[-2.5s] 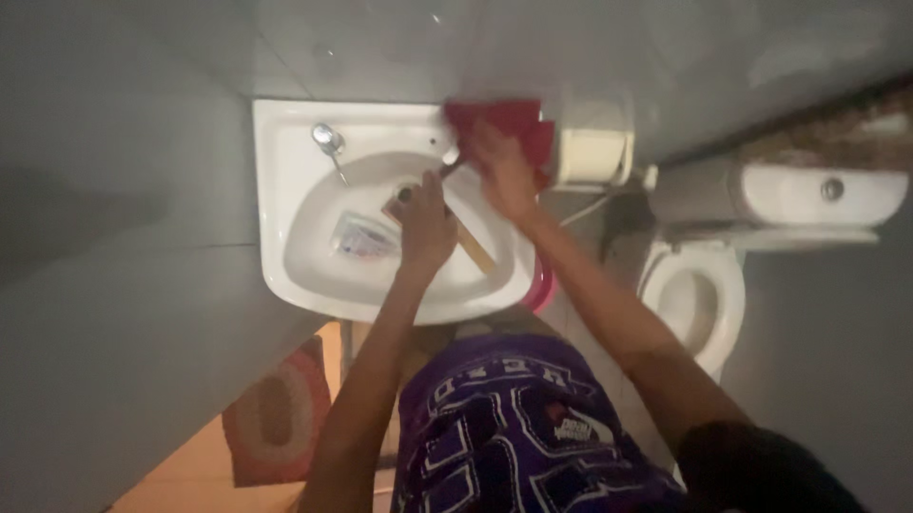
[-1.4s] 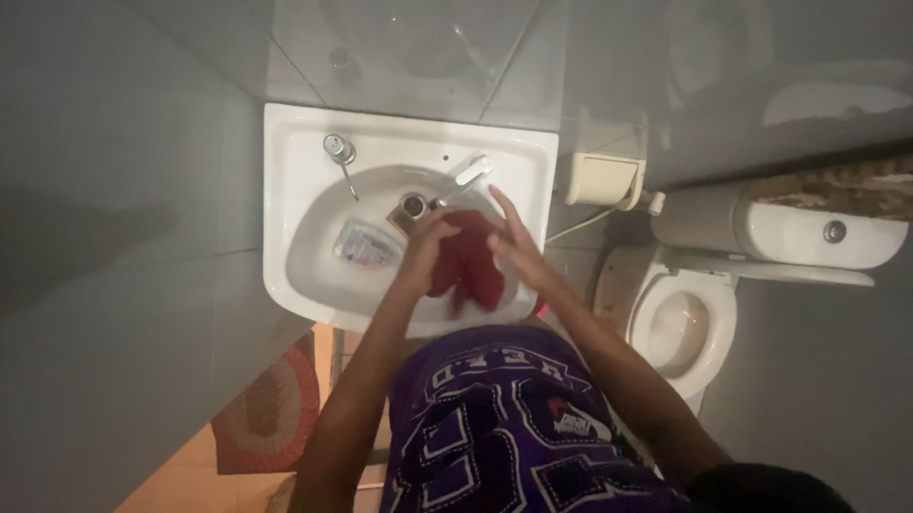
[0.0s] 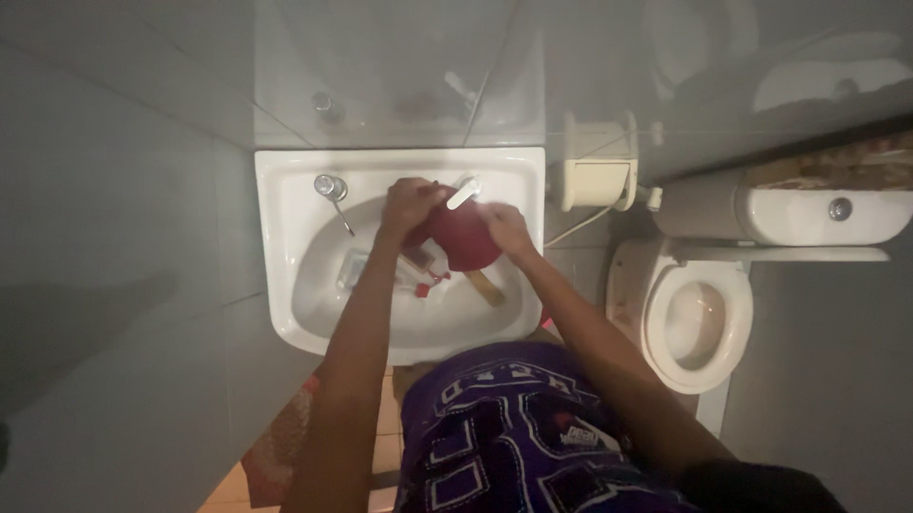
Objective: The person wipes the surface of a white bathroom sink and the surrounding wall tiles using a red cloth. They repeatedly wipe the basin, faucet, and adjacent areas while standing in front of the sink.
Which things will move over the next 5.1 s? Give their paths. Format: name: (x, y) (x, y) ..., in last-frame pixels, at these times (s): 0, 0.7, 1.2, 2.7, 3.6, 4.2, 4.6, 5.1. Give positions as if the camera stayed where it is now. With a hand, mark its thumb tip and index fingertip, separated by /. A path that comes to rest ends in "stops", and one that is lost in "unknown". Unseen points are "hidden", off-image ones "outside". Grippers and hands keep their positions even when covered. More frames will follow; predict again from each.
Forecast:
red cloth: (459, 232) (454, 225) (448, 224) (520, 170) (524, 204) (515, 182) (514, 175) (516, 198)
left hand: (442, 192)/(441, 191) (433, 194)/(429, 191) (430, 197)/(426, 194) (451, 229)/(440, 196) (437, 260)/(420, 225) (462, 247)/(449, 194) stops
right hand: (483, 208)/(478, 211) (476, 199)/(476, 203) (473, 200)/(470, 199) (512, 211)/(513, 188) (515, 240)/(508, 205) (509, 230)/(509, 179) (494, 204)/(471, 167) (507, 247)/(502, 201)

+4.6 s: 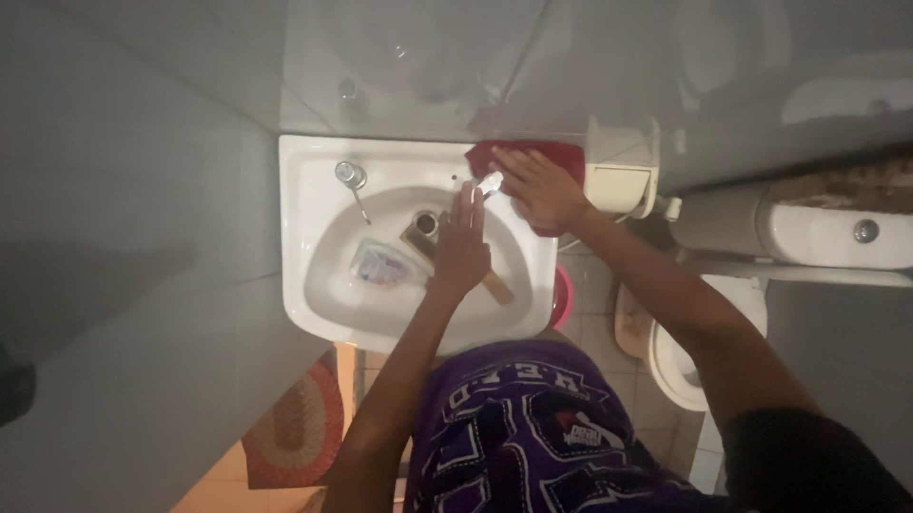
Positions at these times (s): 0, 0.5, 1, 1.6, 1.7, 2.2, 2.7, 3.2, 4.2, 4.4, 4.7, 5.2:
red cloth: (536, 174) (537, 197) (539, 194) (535, 183) (532, 203) (529, 190) (534, 172) (552, 209) (508, 173) (520, 184) (551, 163) (536, 184)
left hand: (480, 243)/(473, 189) (480, 244)/(474, 189) (474, 239)/(475, 184) (470, 233)/(474, 178) (471, 233)/(474, 178) (468, 232)/(473, 177) (469, 228)/(474, 176) (470, 230)/(468, 185) (472, 240)/(466, 191) stops
right hand: (514, 202)/(494, 163) (525, 246)/(522, 199) (510, 240)/(506, 192) (523, 229)/(526, 183) (524, 250)/(525, 203) (506, 234)/(507, 189) (523, 215)/(526, 172) (558, 213)/(553, 199) (505, 154)/(500, 155) (529, 182)/(526, 173) (550, 173)/(564, 143) (533, 216)/(519, 189)

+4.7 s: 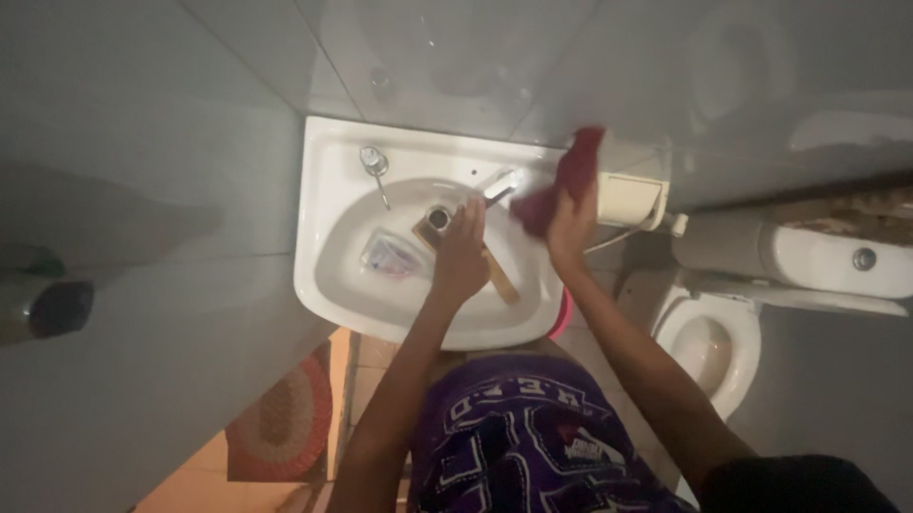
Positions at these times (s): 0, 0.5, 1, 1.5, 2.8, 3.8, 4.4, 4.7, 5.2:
red cloth: (565, 182) (548, 202) (537, 201) (579, 204) (548, 228) (553, 178) (553, 182) (554, 184) (546, 216)
right hand: (563, 193)/(579, 164) (542, 232)/(530, 205) (526, 231)/(523, 195) (566, 211)/(561, 185) (542, 273)/(543, 233) (530, 207)/(539, 159) (534, 198)/(540, 152) (545, 205)/(540, 156) (528, 250)/(535, 200)

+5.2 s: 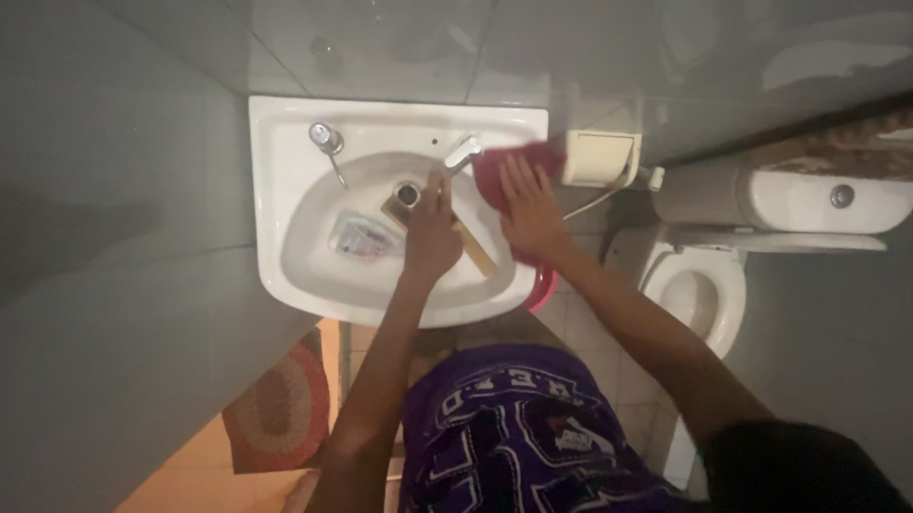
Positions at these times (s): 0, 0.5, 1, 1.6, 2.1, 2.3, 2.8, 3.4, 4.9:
red cloth: (519, 180) (517, 185) (503, 187) (511, 189) (511, 192) (523, 231) (515, 232) (522, 259) (533, 184)
left hand: (448, 228)/(443, 176) (459, 228)/(447, 178) (449, 232)/(435, 182) (471, 301)/(449, 275) (475, 302)/(449, 273) (473, 303)/(446, 275) (479, 320)/(443, 275) (424, 306)/(418, 273) (479, 221)/(465, 166)
right hand: (503, 217)/(506, 164) (466, 231)/(457, 184) (493, 237)/(475, 194) (499, 242)/(491, 212) (485, 234)/(476, 203) (498, 269)/(497, 257) (506, 287)/(514, 280) (493, 297)/(484, 268) (527, 223)/(538, 178)

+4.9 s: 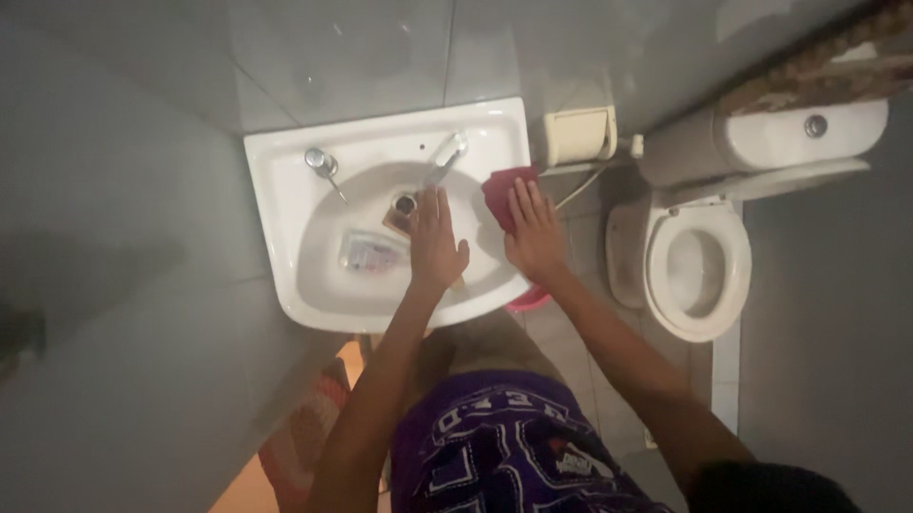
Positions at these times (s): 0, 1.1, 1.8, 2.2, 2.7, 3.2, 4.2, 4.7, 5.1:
red cloth: (511, 197) (511, 159) (514, 138) (509, 153) (510, 151) (513, 209) (361, 188) (383, 164) (401, 174)
left hand: (463, 242)/(438, 191) (461, 227)/(440, 170) (463, 227)/(444, 170) (460, 229)/(443, 173) (462, 234)/(442, 177) (469, 248)/(447, 222) (401, 196)/(407, 202) (421, 187)/(393, 146) (408, 223)/(413, 172)
right hand: (511, 235)/(515, 190) (508, 200)/(514, 150) (503, 173)/(510, 124) (495, 193)/(505, 143) (498, 199)/(496, 151) (512, 249)/(505, 213) (492, 277)/(494, 238) (501, 259)/(504, 229) (497, 258)/(495, 230)

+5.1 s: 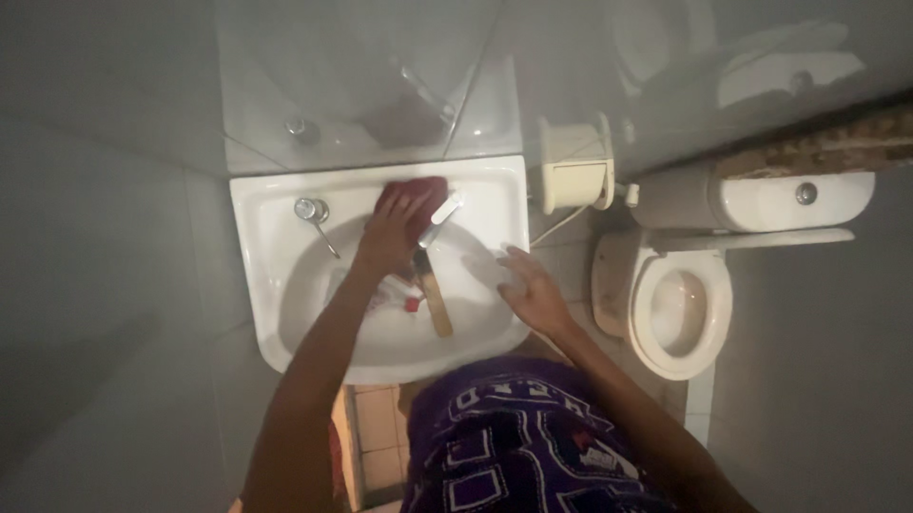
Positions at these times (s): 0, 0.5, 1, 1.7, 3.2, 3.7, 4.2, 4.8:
red cloth: (412, 204) (360, 210) (413, 197) (417, 202) (365, 212) (396, 239) (303, 252) (334, 235)
left hand: (416, 251)/(424, 202) (381, 230)/(368, 185) (422, 240)/(433, 192) (431, 245)/(438, 195) (399, 229)/(390, 188) (414, 258)/(400, 228) (350, 262)/(304, 236) (376, 249)/(334, 213)
right hand: (503, 289)/(501, 262) (498, 280)/(497, 253) (497, 281)/(495, 247) (469, 252)/(464, 203) (468, 257)/(458, 205) stops

